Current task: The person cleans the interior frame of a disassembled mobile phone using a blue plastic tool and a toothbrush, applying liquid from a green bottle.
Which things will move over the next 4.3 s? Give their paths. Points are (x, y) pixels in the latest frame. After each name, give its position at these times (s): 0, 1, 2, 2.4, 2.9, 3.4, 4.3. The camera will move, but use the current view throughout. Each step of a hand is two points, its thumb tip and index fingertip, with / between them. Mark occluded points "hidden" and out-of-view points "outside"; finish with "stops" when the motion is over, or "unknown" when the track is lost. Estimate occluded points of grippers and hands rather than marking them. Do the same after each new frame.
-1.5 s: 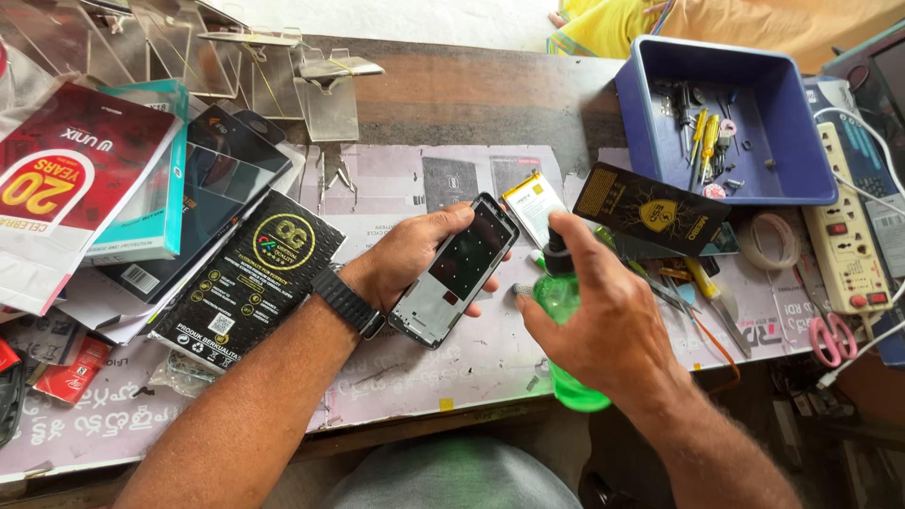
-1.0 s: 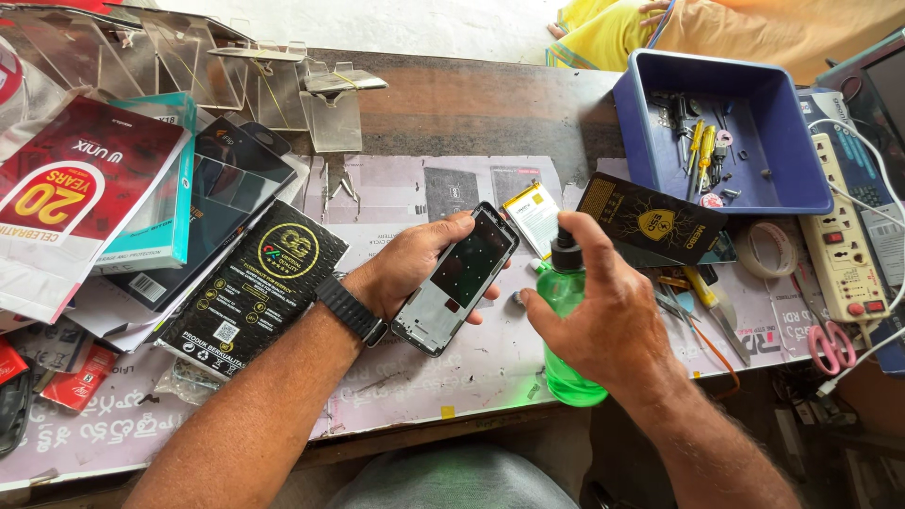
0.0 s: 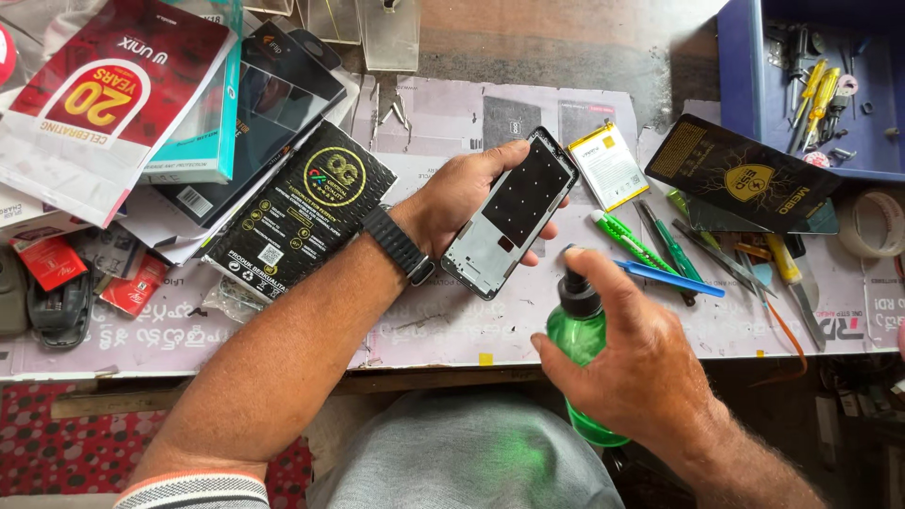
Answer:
green spray bottle: (585, 359) (689, 31) stops
blue toothbrush: (648, 273) (648, 273) (659, 289) (560, 274) (633, 186) (646, 204) (633, 181)
left hand: (519, 140)/(562, 177) (525, 145)/(569, 176) (513, 155)/(554, 187) (516, 156)/(558, 188) (527, 154)/(571, 178) (532, 156)/(572, 175) (524, 152)/(568, 177)
right hand: (542, 344)/(580, 256) (675, 145)/(706, 130) (658, 271)/(656, 278) (553, 295)/(521, 267) (612, 221)/(616, 188) (627, 235)/(639, 208) (619, 218)/(624, 196)

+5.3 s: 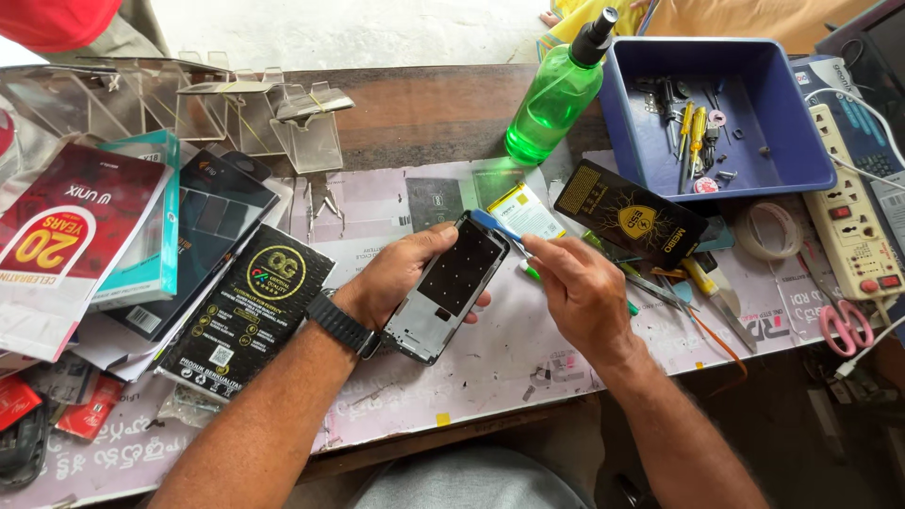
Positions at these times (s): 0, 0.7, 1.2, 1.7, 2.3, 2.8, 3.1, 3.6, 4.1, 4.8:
blue toothbrush: (526, 246) (522, 248) (518, 250) (509, 255) (533, 252) (537, 270) (536, 265) (533, 264) (521, 255) (480, 286)
left hand: (449, 227)/(485, 240) (449, 227)/(484, 240) (449, 229)/(484, 244) (445, 221)/(487, 250) (443, 225)/(483, 250) (444, 228)/(483, 249) (445, 226)/(484, 252) (441, 231)/(481, 255) (438, 228)/(481, 254) (433, 230)/(475, 264)
right hand: (534, 264)/(530, 241) (533, 265)/(529, 242) (525, 263)/(520, 240) (512, 273)/(507, 248) (537, 266)/(535, 247) (547, 278)/(541, 261) (540, 272)/(534, 251) (541, 276)/(535, 257) (532, 268)/(525, 247) (492, 294)/(476, 280)

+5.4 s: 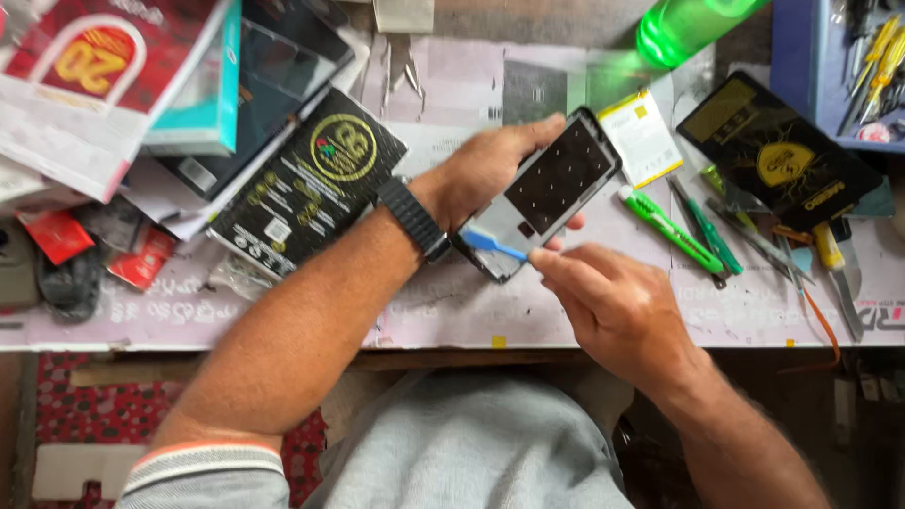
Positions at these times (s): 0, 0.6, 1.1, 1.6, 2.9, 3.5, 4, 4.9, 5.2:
blue toothbrush: (537, 262) (557, 290) (636, 209) (669, 180) (684, 166) (672, 162) (672, 166) (666, 160) (663, 161)
left hand: (557, 115)/(585, 167) (558, 113)/(586, 166) (570, 114)/(604, 163) (573, 113)/(606, 159) (576, 108)/(612, 155) (576, 113)/(611, 155) (575, 107)/(612, 153) (576, 95)/(613, 152) (572, 85)/(615, 150)
right hand: (548, 278)/(537, 254) (565, 301)/(549, 281) (641, 225)/(637, 198) (672, 203)/(677, 175) (683, 194)/(691, 165) (674, 188)/(682, 161) (674, 189)/(680, 163) (678, 175)/(675, 150) (657, 177)/(666, 154)

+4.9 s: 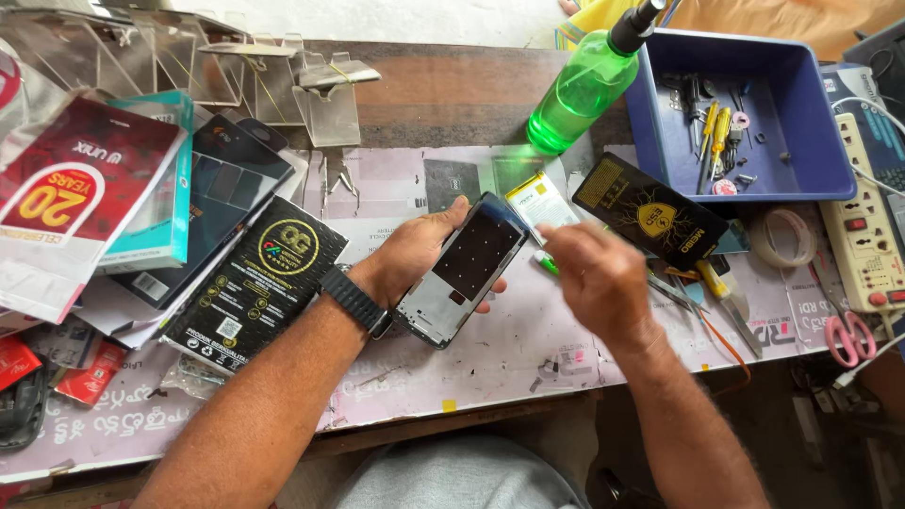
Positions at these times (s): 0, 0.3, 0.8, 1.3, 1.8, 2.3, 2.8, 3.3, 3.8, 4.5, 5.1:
blue toothbrush: (537, 236) (534, 237) (543, 238) (559, 272) (564, 282) (524, 316) (499, 340) (448, 342) (498, 283) (525, 243) (552, 236)
left hand: (460, 198)/(502, 234) (454, 191)/(502, 233) (461, 205)/(499, 237) (460, 207)/(494, 241) (456, 211)/(493, 248) (455, 217)/(490, 250) (449, 215)/(485, 246) (455, 218)/(489, 252) (468, 213)/(500, 249) (457, 193)/(508, 235) (467, 201)/(505, 235)
right hand: (550, 245)/(541, 228) (535, 250)/(535, 232) (551, 257)/(549, 236) (573, 282)/(564, 262) (573, 288)/(563, 273) (537, 319)/(526, 313) (518, 342)/(500, 337) (468, 349)/(451, 339) (507, 291)/(495, 275) (532, 258)/(525, 239) (556, 251)/(553, 231)

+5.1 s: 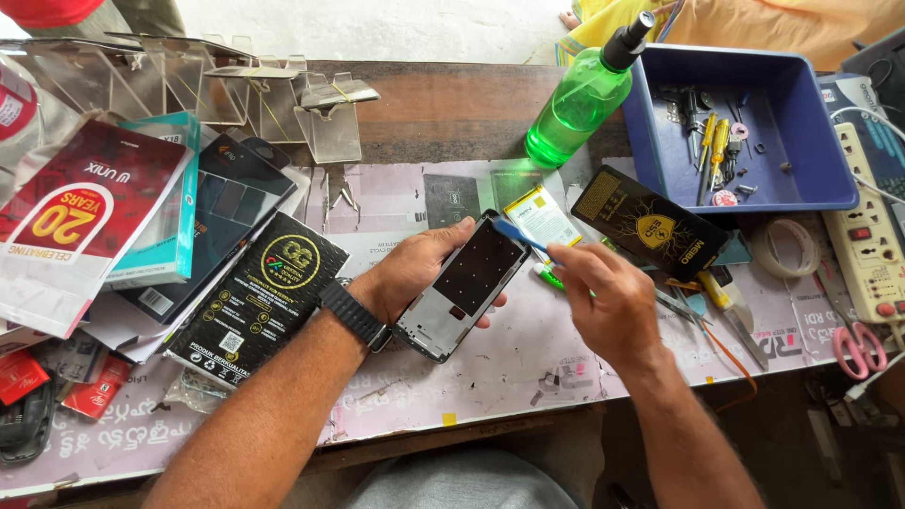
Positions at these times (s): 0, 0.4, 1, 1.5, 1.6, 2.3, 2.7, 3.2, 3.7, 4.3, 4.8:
blue toothbrush: (550, 252) (541, 245) (554, 248) (560, 258) (565, 265) (544, 248) (537, 252) (551, 259) stops
right hand: (555, 266)/(551, 246) (551, 259)/(545, 242) (561, 266)/(559, 245) (565, 271)/(562, 250) (570, 278)/(564, 257) (557, 267)/(554, 249) (546, 270)/(542, 252) (557, 270)/(551, 253) stops

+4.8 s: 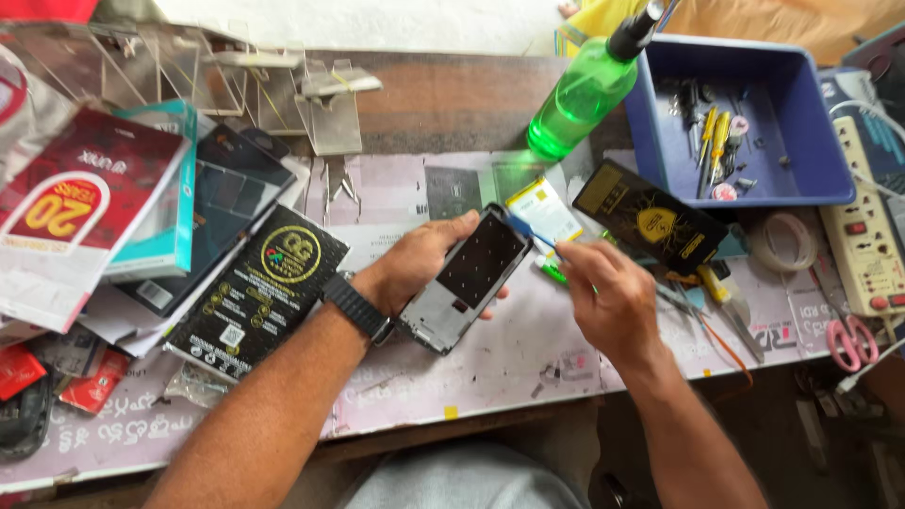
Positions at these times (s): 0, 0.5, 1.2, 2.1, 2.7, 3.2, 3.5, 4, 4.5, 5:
blue toothbrush: (557, 247) (574, 254) (547, 234) (558, 237) (559, 240) (548, 234) (558, 249) (558, 257) (561, 253) (576, 269)
right hand: (565, 263)/(563, 247) (578, 268)/(577, 246) (554, 253)/(554, 230) (561, 253)/(561, 233) (566, 255)/(564, 239) (553, 253)/(553, 233) (564, 265)/(564, 246) (565, 273)/(563, 253) (566, 267)/(565, 249) (582, 281)/(578, 260)

